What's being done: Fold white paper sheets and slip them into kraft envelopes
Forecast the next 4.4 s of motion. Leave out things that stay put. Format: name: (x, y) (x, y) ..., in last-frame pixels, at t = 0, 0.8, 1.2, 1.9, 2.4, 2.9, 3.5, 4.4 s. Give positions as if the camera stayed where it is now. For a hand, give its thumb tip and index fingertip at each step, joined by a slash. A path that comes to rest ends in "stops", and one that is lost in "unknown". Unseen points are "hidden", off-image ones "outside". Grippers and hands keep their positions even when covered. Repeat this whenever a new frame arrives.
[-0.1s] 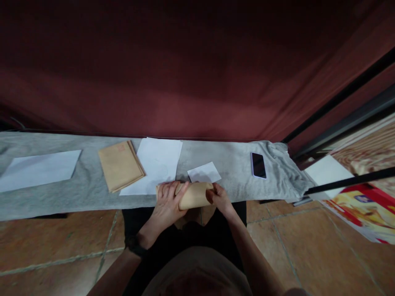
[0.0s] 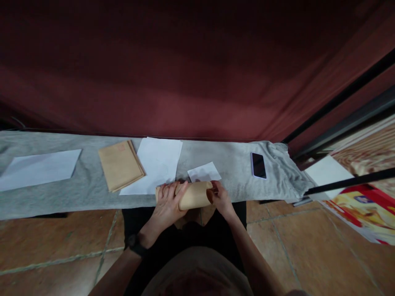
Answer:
kraft envelope: (185, 195) (173, 193) (172, 193) (172, 194) (178, 193) (180, 194) (182, 192) (197, 164)
left hand: (184, 204)/(186, 183) (178, 201)/(172, 179) (178, 201)/(170, 179) (178, 203)/(171, 181) (182, 205)/(179, 181) (184, 204)/(182, 181) (185, 204)/(184, 180) (184, 185)/(175, 173)
right hand: (211, 191)/(209, 186) (211, 176)/(216, 170) (210, 174)/(213, 174) (220, 178)/(218, 180) (206, 184)/(207, 190) (205, 184)/(204, 191) (205, 186)/(203, 187) (209, 183)/(210, 181)

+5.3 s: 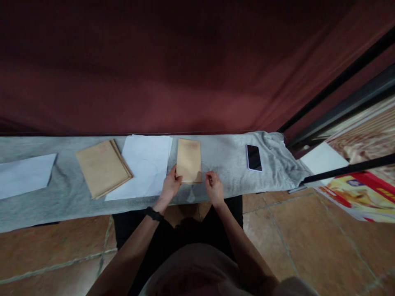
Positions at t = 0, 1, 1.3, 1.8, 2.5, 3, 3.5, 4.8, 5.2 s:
right hand: (206, 178)/(204, 175) (198, 180)/(193, 174) (199, 181)/(194, 174) (200, 175)/(196, 167) (193, 159)/(193, 150) (189, 162)/(190, 152) (187, 169)/(186, 158) (190, 180)/(184, 180) (201, 158)/(199, 153)

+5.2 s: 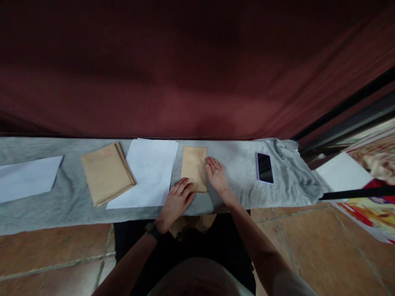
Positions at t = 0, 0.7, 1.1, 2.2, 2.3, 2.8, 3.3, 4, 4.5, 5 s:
left hand: (192, 194)/(195, 186) (192, 194)/(195, 186) (193, 194)/(194, 186) (192, 192)/(191, 177) (192, 193)/(192, 178) (192, 193)/(193, 181) (193, 193)/(193, 183) (193, 193)/(194, 183) (192, 193)/(193, 180) (191, 192)/(192, 179)
right hand: (208, 167)/(206, 160) (197, 168)/(198, 157) (191, 172)/(190, 161) (191, 186)/(186, 180) (191, 188)/(186, 184) (193, 188)/(189, 189) (198, 170)/(196, 162) (190, 169)/(189, 159) (189, 176)/(186, 168) (189, 186)/(184, 181)

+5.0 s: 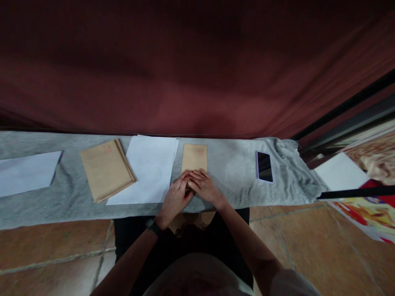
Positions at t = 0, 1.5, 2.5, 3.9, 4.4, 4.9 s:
left hand: (191, 190)/(192, 176) (190, 189)/(193, 180) (187, 188)/(193, 181) (189, 185)/(188, 175) (188, 183)/(182, 174) unknown
right hand: (189, 184)/(184, 178) (195, 188)/(190, 185) (191, 199)/(189, 187) (193, 199)/(192, 186) (193, 198)/(193, 186) (196, 193)/(197, 180)

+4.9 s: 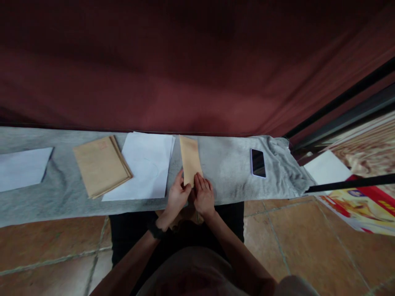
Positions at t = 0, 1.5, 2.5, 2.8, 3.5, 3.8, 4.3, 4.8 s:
right hand: (193, 189)/(194, 176) (199, 190)/(198, 179) (198, 188)/(199, 175) (201, 187)/(199, 176) (206, 185)/(206, 174) (207, 184)/(206, 174) (208, 180)/(207, 175) (208, 178)/(206, 178)

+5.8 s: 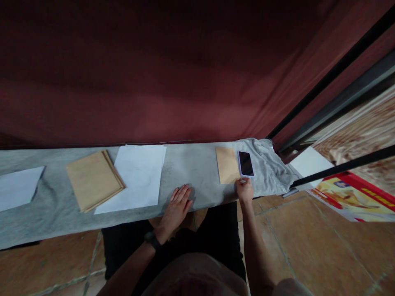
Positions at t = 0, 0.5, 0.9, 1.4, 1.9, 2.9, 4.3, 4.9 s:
white paper sheet: (137, 176) (137, 176) (136, 176) (152, 177) (185, 178) (190, 170) (189, 175) (189, 175)
left hand: (190, 201)/(191, 190) (158, 196)/(153, 189) (151, 194)/(152, 194) (172, 189)/(173, 186) (200, 194)/(201, 192) (184, 178)/(180, 169) (189, 194)/(187, 182) (181, 188)/(177, 177)
right hand: (239, 180)/(241, 180) (213, 185)/(211, 181) (212, 186)/(209, 182) (210, 185)/(207, 182) (201, 183)/(200, 186) (193, 177)/(194, 168) (194, 191)/(194, 180) (204, 185)/(206, 178)

